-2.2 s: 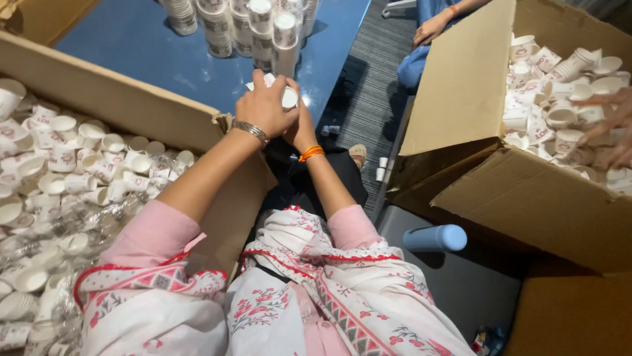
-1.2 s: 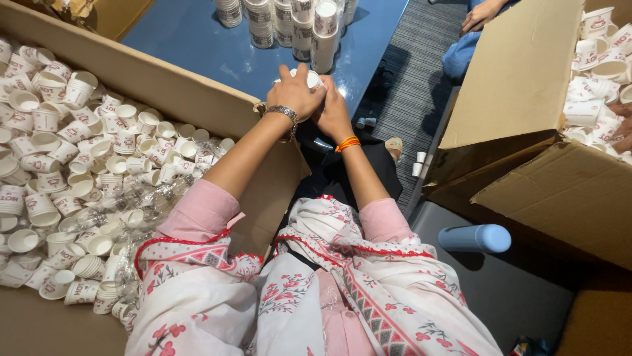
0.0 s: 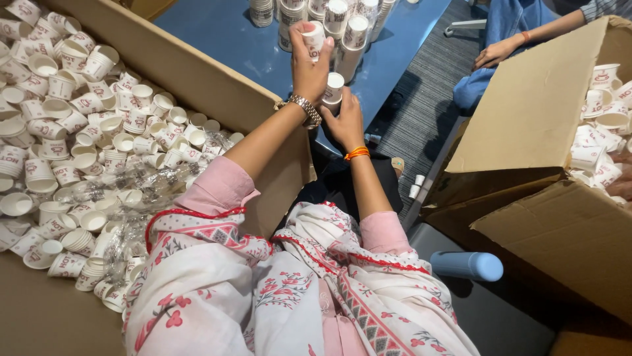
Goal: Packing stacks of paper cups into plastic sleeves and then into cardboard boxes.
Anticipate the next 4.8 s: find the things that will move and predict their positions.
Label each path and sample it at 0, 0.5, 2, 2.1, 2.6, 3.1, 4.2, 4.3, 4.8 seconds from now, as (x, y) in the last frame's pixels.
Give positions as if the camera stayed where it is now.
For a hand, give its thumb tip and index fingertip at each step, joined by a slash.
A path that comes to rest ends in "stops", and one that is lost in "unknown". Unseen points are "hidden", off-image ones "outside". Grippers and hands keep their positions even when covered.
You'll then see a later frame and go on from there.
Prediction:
tall stack of paper cups: (333, 93) (339, 99) (356, 101) stops
handful of nested paper cups: (312, 41) (340, 82) hidden hidden hidden hidden hidden hidden hidden
left hand: (335, 46)/(316, 30) (346, 97)/(330, 74) (271, 164)/(280, 162) (228, 149)/(228, 152) (159, 207)/(143, 180) (159, 217)/(145, 213) (168, 220)/(153, 220) (168, 216)/(152, 220) (173, 131)/(149, 105)
right hand: (321, 107)/(337, 93) (322, 108)/(348, 76) (277, 121)/(259, 117) (260, 134)/(254, 124) (256, 156)/(254, 150) (244, 153)/(249, 144) (240, 149)/(242, 139) (240, 150)/(244, 140) (227, 143)/(235, 92)

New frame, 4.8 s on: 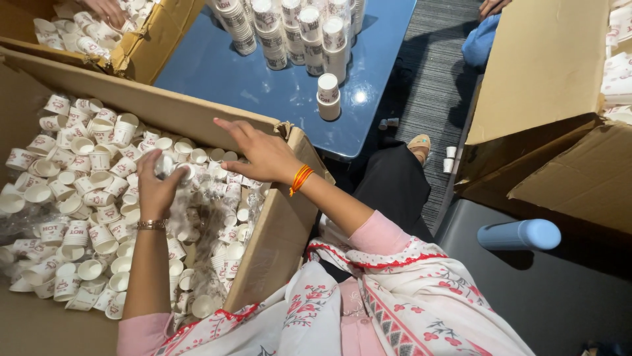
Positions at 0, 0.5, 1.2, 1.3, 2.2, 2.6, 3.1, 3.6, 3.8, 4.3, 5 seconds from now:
white printed paper cup: (178, 173) (232, 153) (323, 85) (325, 77) hidden hidden hidden hidden hidden hidden hidden
white printed paper cup: (164, 166) (213, 140) (197, 134) (215, 129) (319, 78) hidden hidden hidden hidden hidden hidden
left hand: (185, 168)/(160, 150) (194, 137)/(214, 122) (209, 150)/(184, 133) (223, 142)/(198, 120) (307, 77)/(291, 60) (107, 201)/(90, 199) (153, 239)/(113, 241) (198, 228)/(171, 219) (188, 231)/(189, 224) (177, 229)/(177, 221) (187, 231)/(180, 223)
right hand: (224, 169)/(218, 120) (240, 169)/(223, 141) (304, 93)/(321, 70) (309, 88)/(326, 67) (307, 107)/(321, 83) (310, 108)/(322, 87) (311, 109)/(325, 93) (310, 109)/(324, 90) stops

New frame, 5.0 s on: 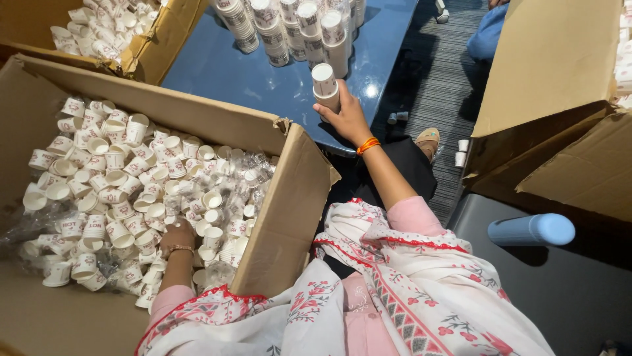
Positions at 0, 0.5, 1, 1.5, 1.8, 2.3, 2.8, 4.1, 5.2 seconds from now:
tall stack of paper cups: (326, 90) (325, 90) (327, 91) (326, 98) (323, 98) (314, 97) (314, 97) (330, 88) (320, 99)
few nested paper cups: hidden hidden hidden (302, 50) (335, 89) (336, 57) (324, 65) hidden hidden
nested paper cups marked HOT: hidden hidden hidden (299, 90) (328, 116) (318, 110) (317, 106) (310, 92) (337, 73)
white printed paper cup: hidden hidden hidden (288, 140) (308, 161) (318, 151) (317, 148) (336, 66) hidden
left hand: (189, 228)/(182, 219) (191, 220)/(187, 217) (160, 207)/(143, 206) (284, 60)/(293, 68) (316, 91)/(334, 97) (299, 85)/(312, 85) (291, 82)/(310, 85) (288, 75)/(304, 74) (258, 172)/(251, 159)
right hand: (313, 107)/(327, 84) (313, 107)/(326, 83) (316, 108)/(329, 83) (313, 111)/(334, 79) (346, 126)/(332, 71) (315, 69)/(329, 49) (345, 126)/(355, 94) (323, 87)/(334, 69) (316, 113)/(331, 93)

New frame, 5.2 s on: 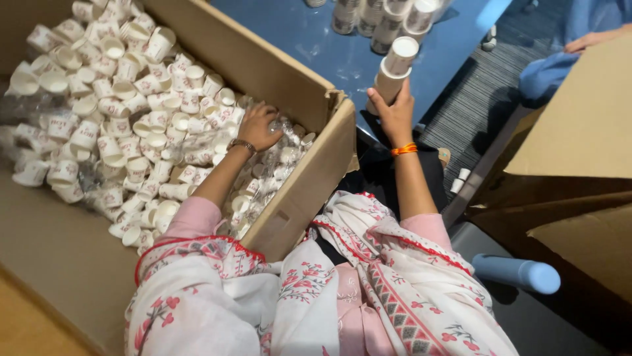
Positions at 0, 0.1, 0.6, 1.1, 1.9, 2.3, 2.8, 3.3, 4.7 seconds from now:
tall stack of paper cups: (392, 75) (400, 73) (444, 67) (444, 67) (444, 67) (444, 67) (420, 89) (521, 148) (417, 177)
clear plastic sleeve: (279, 131) (279, 126) (321, 77) (414, 105) (407, 39) (409, 39) (400, 77) (495, 148) (410, 174)
left hand: (281, 133)/(277, 117) (292, 131)/(283, 119) (324, 81)/(318, 86) (400, 101)/(415, 91) (383, 51)/(385, 66) (389, 62)/(387, 79) (377, 106)/(373, 111) (442, 109)/(441, 121) (444, 127)/(438, 121)
right hand: (368, 90)/(389, 74) (372, 88)/(395, 69) (408, 105)/(448, 69) (475, 70)/(463, 79) (437, 40)/(430, 51) (429, 52)/(426, 67) (412, 112)/(415, 116) (440, 132)/(441, 129) (406, 155)/(425, 135)

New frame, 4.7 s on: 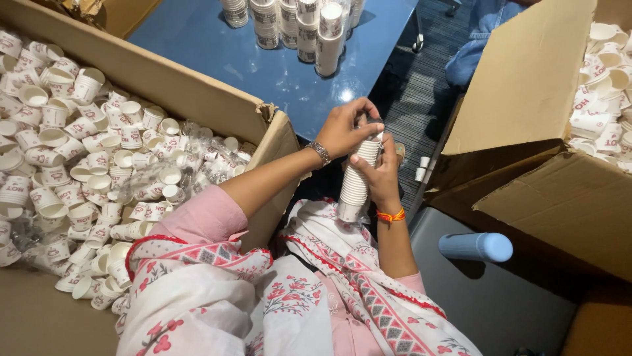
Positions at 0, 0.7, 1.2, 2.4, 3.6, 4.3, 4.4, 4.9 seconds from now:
tall stack of paper cups: (360, 173) (371, 181) (371, 185) (354, 42) stops
clear plastic sleeve: (360, 173) (371, 179) (371, 185) (355, 41) stops
left hand: (382, 126)/(375, 121) (384, 136)/(373, 145) (385, 135)/(377, 137) (370, 159)/(371, 147) (136, 136)/(136, 135) (171, 171)/(155, 156) (170, 175)/(158, 162) (184, 187)/(195, 169)
right hand: (353, 156)/(367, 135) (377, 150)/(386, 129) (385, 143)/(371, 146) (358, 87)/(367, 75) (243, 123)/(236, 120) (229, 136)/(234, 134) stops

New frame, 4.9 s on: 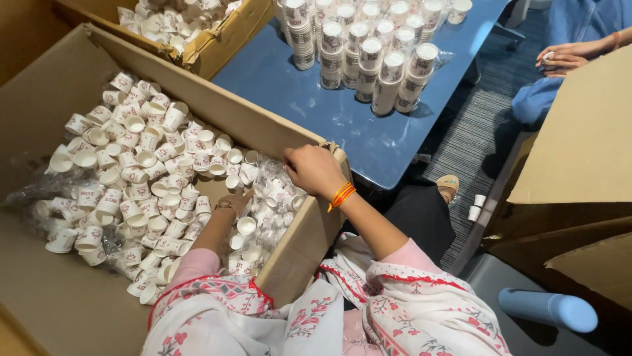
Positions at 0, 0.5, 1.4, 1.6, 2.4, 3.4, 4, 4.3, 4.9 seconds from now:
white printed paper cup: hidden hidden (335, 141) (381, 139) (352, 157) hidden hidden hidden hidden
short stack of paper cups: hidden hidden (334, 169) (337, 165) (363, 151) (362, 147) (368, 149) (363, 151) (374, 168)
white printed paper cup: hidden hidden hidden hidden hidden hidden hidden (249, 159) (355, 157)
left hand: (240, 206)/(252, 189) (236, 188)/(226, 184) (341, 149)/(336, 138) (344, 147)/(336, 133) (331, 143)/(331, 133) (243, 170)/(238, 161) (251, 171)/(249, 163) (249, 161)/(250, 159) (340, 163)/(342, 147)
right hand: (289, 167)/(293, 164) (288, 166)/(293, 162) (344, 148)/(342, 131) (376, 145)/(382, 133) (351, 158)/(371, 131) (354, 153)/(362, 132) (359, 154)/(368, 134) (352, 157)/(363, 137) (343, 166)/(364, 145)

